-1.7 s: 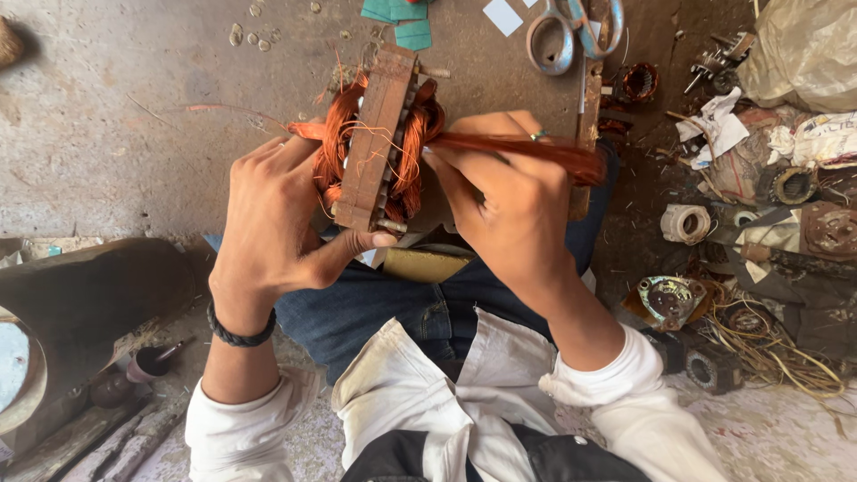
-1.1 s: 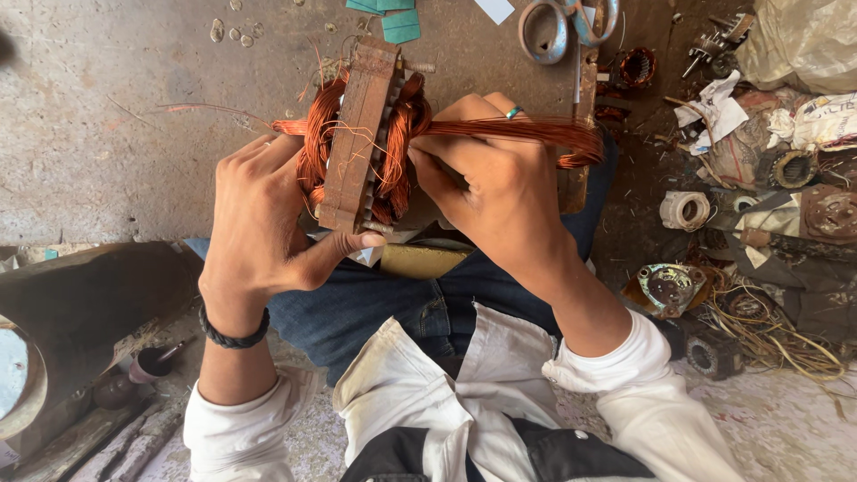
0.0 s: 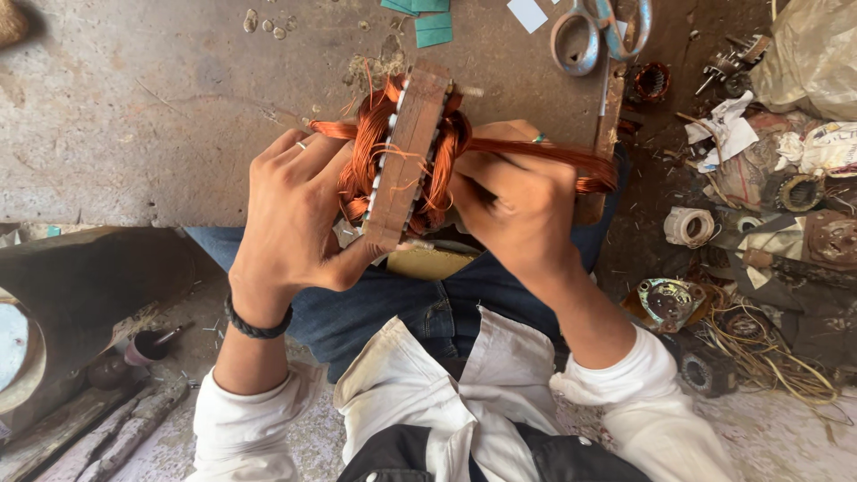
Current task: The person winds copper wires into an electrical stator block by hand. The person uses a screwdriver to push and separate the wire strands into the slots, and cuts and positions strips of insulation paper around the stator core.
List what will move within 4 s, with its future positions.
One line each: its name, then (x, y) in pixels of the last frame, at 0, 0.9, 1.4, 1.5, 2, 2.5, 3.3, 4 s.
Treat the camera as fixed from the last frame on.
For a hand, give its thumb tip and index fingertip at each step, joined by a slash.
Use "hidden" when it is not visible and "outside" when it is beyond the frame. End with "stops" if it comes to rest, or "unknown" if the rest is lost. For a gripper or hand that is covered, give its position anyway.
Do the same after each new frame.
stator core with copper windings: (406, 155) (373, 151) (369, 143) (372, 146) (398, 151) (394, 147) (391, 167) (387, 164)
loop of copper wire strands: (542, 154) (539, 130) (533, 113) (531, 122) (534, 165) (473, 145) (439, 236) (432, 238)
left hand: (388, 236)/(383, 150) (361, 233)/(359, 127) (360, 230)/(358, 149) (360, 227)/(361, 144) (372, 212)/(344, 137) (409, 172)/(321, 59) (300, 167)/(334, 151) (348, 177)/(390, 133)
right hand: (454, 169)/(457, 161) (442, 142)/(448, 133) (441, 140)/(452, 133) (441, 135)/(452, 129) (447, 201)/(440, 184) (482, 153)/(488, 135) (442, 196)/(445, 191) (436, 195)/(440, 198)

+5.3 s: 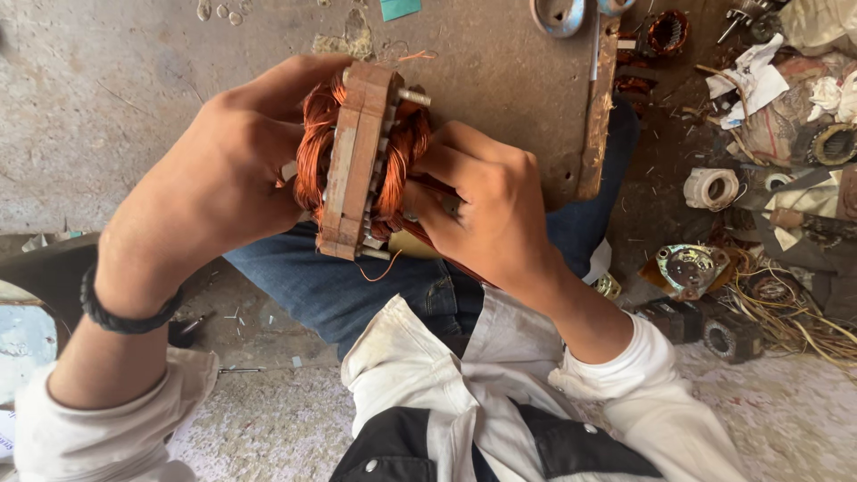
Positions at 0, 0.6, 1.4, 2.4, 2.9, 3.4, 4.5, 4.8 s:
stator core with copper windings: (358, 161) (360, 152) (367, 148) (357, 129) (323, 169) (325, 169) (333, 170) (325, 171)
loop of copper wire strands: (418, 233) (437, 244) (481, 242) (469, 234) (460, 236) (450, 232) (390, 235) (397, 242)
small white insulation paper: hidden hidden (488, 1) (533, 191) (529, 197) (517, 216) hidden hidden
left hand: (330, 183)/(357, 141) (330, 172)/(349, 151) (318, 211)/(335, 151) (369, 152)/(340, 137) (335, 227)/(326, 176) (340, 227)/(331, 173) (351, 227)/(335, 179) (345, 228)/(328, 184)
right hand: (411, 177)/(413, 172) (413, 171)/(414, 162) (490, 90)/(493, 23) (552, 193)/(544, 181) (543, 196)/(540, 180) (550, 198)/(537, 196) (389, 182)/(391, 175) (401, 177)/(396, 173)

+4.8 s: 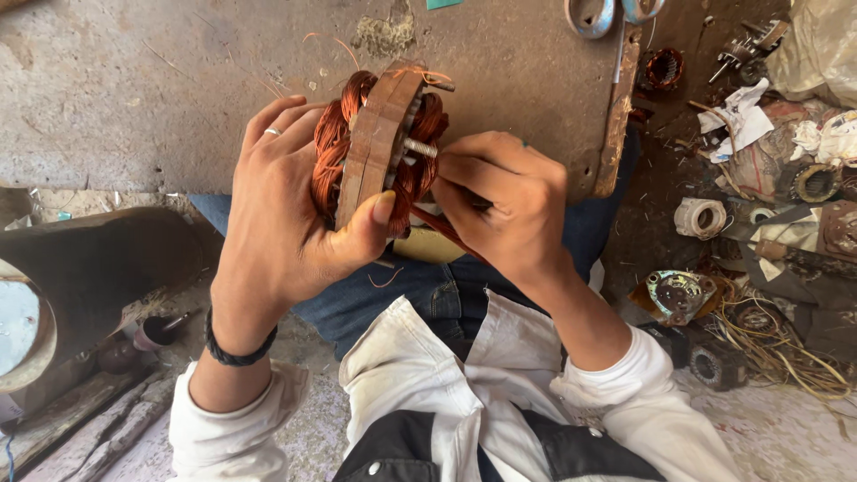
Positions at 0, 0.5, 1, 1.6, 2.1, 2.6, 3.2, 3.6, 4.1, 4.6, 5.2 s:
stator core with copper windings: (380, 150) (384, 145) (381, 150) (370, 144) (379, 153) (376, 148) (363, 139) (357, 130) (364, 147) (388, 141) (425, 124)
loop of copper wire strands: (442, 228) (451, 232) (449, 242) (435, 232) (433, 244) (432, 244) (440, 248) (439, 241) (440, 242) (442, 244) (448, 254)
left hand: (400, 206)/(374, 165) (402, 206)/(376, 151) (383, 214)/(352, 131) (386, 194)/(321, 89) (386, 216)/(346, 120) (378, 208)/(344, 101) (366, 188)/(351, 115) (358, 183)/(352, 126) (366, 200)/(359, 146) (396, 193)/(359, 98) (447, 102)/outside
right hand: (443, 168)/(442, 163) (439, 172)/(437, 161) (431, 173)/(431, 163) (427, 167)/(425, 156) (421, 183)/(426, 167) (423, 179)/(426, 169) (422, 167)/(419, 153) (416, 166)/(413, 151) (431, 178)/(423, 168) (436, 180)/(429, 173) (432, 191)/(427, 164)

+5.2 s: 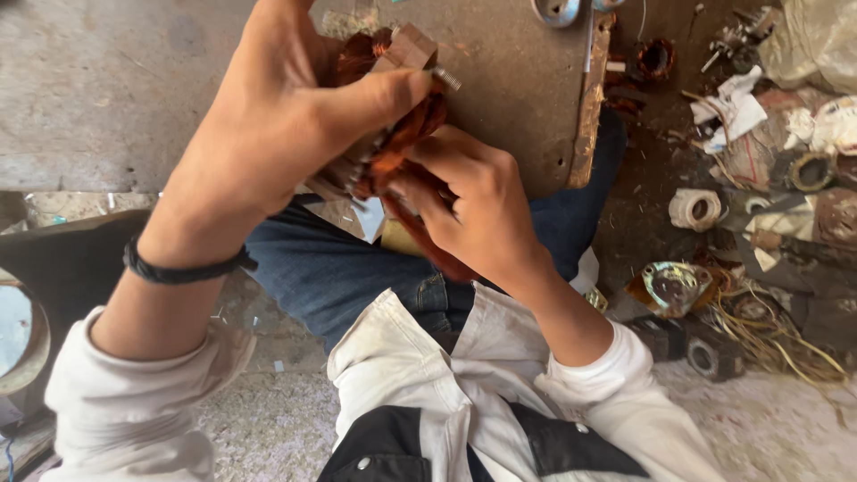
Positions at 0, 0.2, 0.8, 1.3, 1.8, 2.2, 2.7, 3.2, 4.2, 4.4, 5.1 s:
stator core with copper windings: (378, 107) (360, 101) (308, 99) (400, 108) (397, 130) (388, 143) (379, 145) (379, 145) (398, 126) (403, 126) (428, 141)
loop of copper wire strands: (428, 244) (445, 206) (459, 198) (537, 169) (539, 172) (535, 186) (508, 230) (488, 207) (488, 151) (495, 144) (510, 153)
left hand: (409, 86)/outside (368, 105)/outside (221, 22)/(207, 14) (369, 146)/(315, 70) (399, 100)/(416, 26) (414, 103)/outside (262, 263)/(277, 250) (477, 261)/(496, 238) (379, 218)/(295, 110) (404, 230)/(320, 92) (388, 155)/(364, 179)
right hand: (410, 181)/(403, 153) (437, 215)/(434, 144) (555, 194)/(538, 225) (655, 202)/(621, 225) (651, 188)/(622, 215) (655, 217)/(619, 230) (531, 310)/(539, 289) (523, 182)/(529, 176) (465, 190)/(505, 75) (475, 184)/(503, 64) (522, 107)/(488, 51)

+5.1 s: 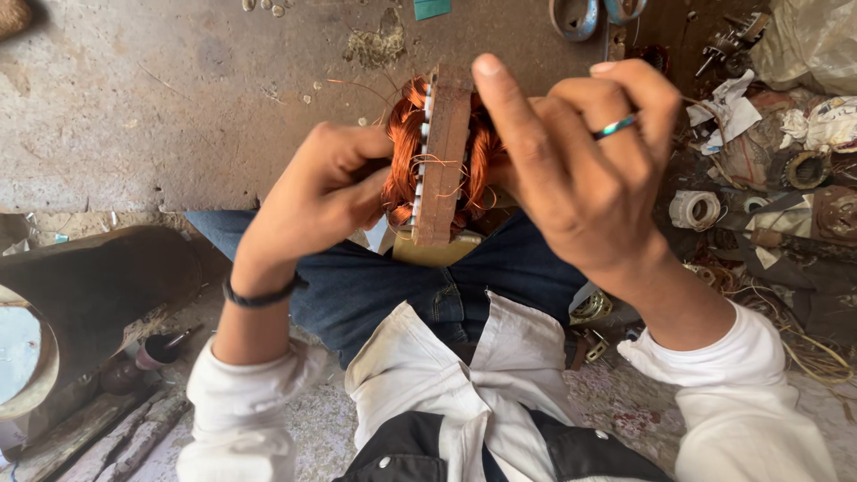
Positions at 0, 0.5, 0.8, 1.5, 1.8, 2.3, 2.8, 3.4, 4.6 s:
loop of copper wire strands: (520, 165) (527, 169) (530, 167) (538, 152) (535, 155) (529, 157) (519, 158) stops
left hand: (399, 171)/(376, 195) (416, 179)/(426, 176) (407, 189)/(413, 204) (378, 174)/(383, 160) (386, 152)/(396, 133) (394, 167)/(391, 143) (372, 169)/(388, 141) (370, 170)/(375, 146) (373, 170)/(383, 148)
right hand: (530, 121)/(498, 72) (508, 223)/(557, 190) (501, 176)/(505, 173) (488, 144)/(494, 143) (491, 143)/(491, 135) (479, 160)/(483, 144) (470, 178)/(480, 165) (468, 175)/(476, 159) (621, 49)/(622, 28)

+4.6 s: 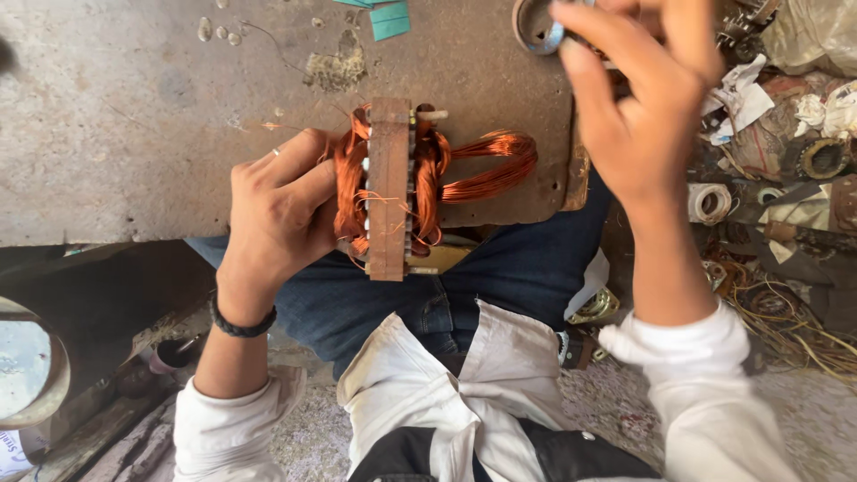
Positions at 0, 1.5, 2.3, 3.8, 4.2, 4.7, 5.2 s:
small white insulation paper: hidden (517, 212) (442, 200) hidden hidden hidden hidden
left hand: (343, 190)/(349, 170) (340, 182)/(336, 176) (337, 183)/(330, 177) (337, 184)/(326, 184) (338, 188)/(329, 186) (334, 185)/(322, 186) (340, 181)/(331, 175)
right hand: (584, 56)/(583, 34) (529, 211)/(521, 204) (471, 190)/(457, 184) (447, 192)/(458, 187) (442, 192)/(455, 186) (441, 192)/(458, 183) (449, 181)/(463, 184)

